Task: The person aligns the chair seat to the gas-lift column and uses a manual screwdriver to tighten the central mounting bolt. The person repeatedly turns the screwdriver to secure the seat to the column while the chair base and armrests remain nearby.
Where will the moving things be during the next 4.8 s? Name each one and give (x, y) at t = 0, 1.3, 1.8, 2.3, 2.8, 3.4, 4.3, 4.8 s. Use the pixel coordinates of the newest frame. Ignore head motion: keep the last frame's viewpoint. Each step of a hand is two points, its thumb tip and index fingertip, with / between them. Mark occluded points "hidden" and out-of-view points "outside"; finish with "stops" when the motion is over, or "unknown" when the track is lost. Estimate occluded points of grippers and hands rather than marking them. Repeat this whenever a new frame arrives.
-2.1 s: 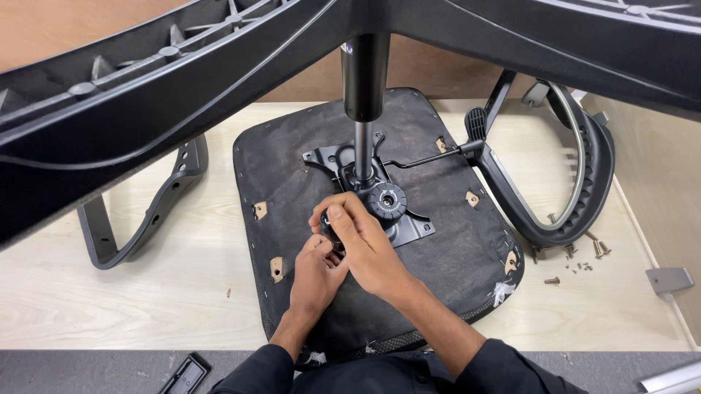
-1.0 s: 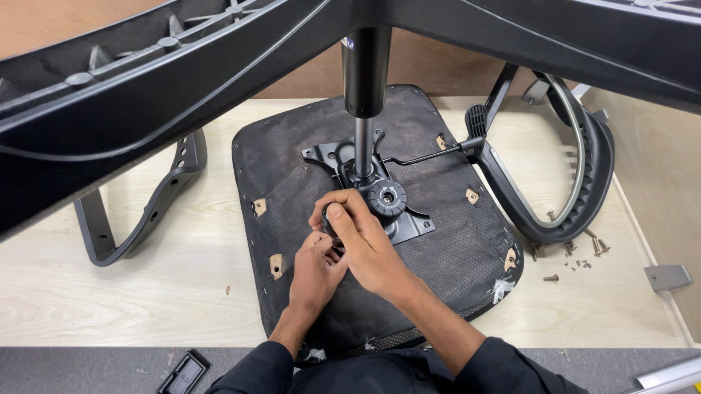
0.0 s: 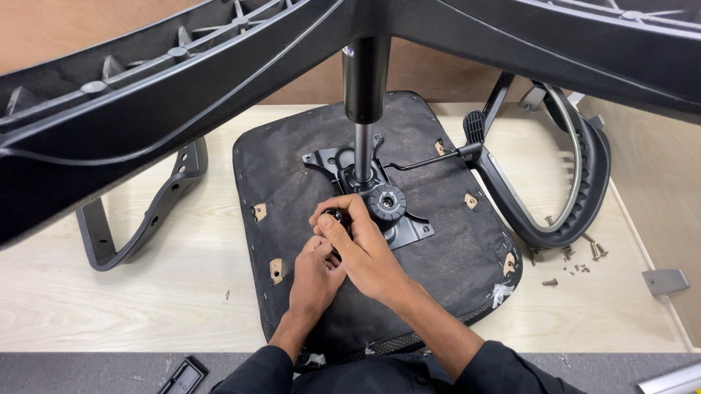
black-handled screwdriver: (333, 221) (331, 226) (331, 226) (331, 228) (338, 228) (347, 227) (360, 276) (330, 288)
left hand: (349, 260)/(344, 250) (350, 259)/(344, 251) (351, 258)/(341, 256) (349, 259)/(342, 254) (350, 259)/(345, 252) (354, 255)/(345, 248) (337, 309)/(299, 286) (320, 316)/(288, 299)
right hand: (326, 218)/(323, 213) (335, 213)/(318, 215) (336, 213)/(319, 216) (331, 218)/(324, 208) (327, 220)/(319, 215) (338, 220)/(327, 214) (366, 248)/(364, 242) (326, 265)/(324, 257)

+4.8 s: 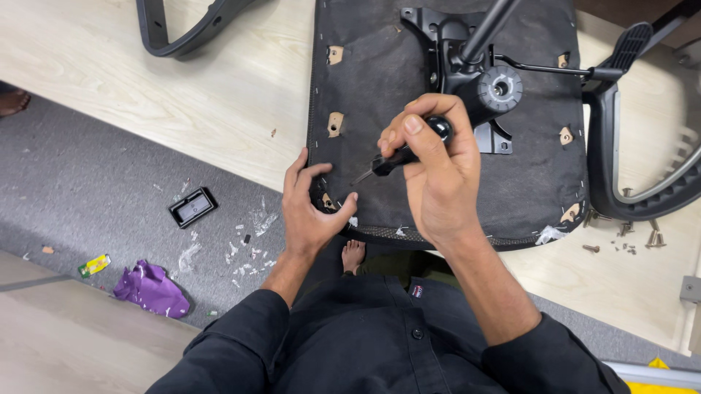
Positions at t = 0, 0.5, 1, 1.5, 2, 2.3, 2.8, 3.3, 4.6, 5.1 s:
black-handled screwdriver: (403, 152) (355, 155) (332, 160) (331, 166) (319, 168) (312, 174) (314, 174) (310, 165) stops
left hand: (352, 196)/(327, 167) (333, 201)/(325, 187) (329, 203)/(322, 193) (332, 208)/(322, 199) (335, 208)/(324, 189) (335, 206)/(323, 184) (337, 206)/(323, 192) (336, 206)/(322, 200) stops
right hand: (412, 124)/(412, 115) (339, 139)/(336, 131) (324, 155)/(334, 144) (320, 158)/(316, 150) (310, 161)/(311, 151) (317, 156)/(298, 160) (321, 155)/(304, 159) (320, 149)/(300, 150) (310, 160)/(305, 156) (313, 154)/(302, 154)

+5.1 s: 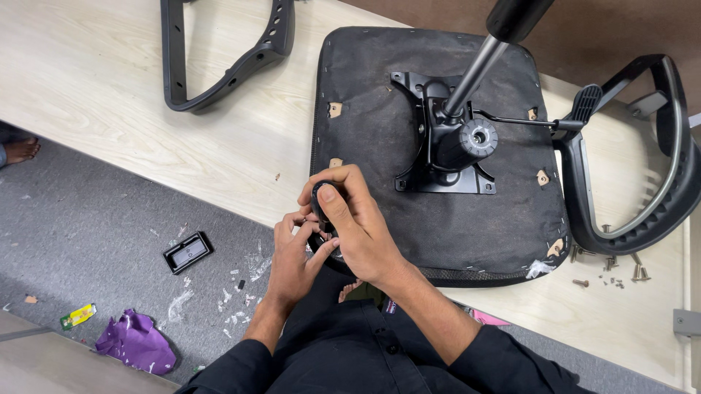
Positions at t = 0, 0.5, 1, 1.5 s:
right hand: (327, 191)/(315, 192) (333, 188)/(308, 202) (325, 194)/(302, 201) (311, 201)/(306, 200)

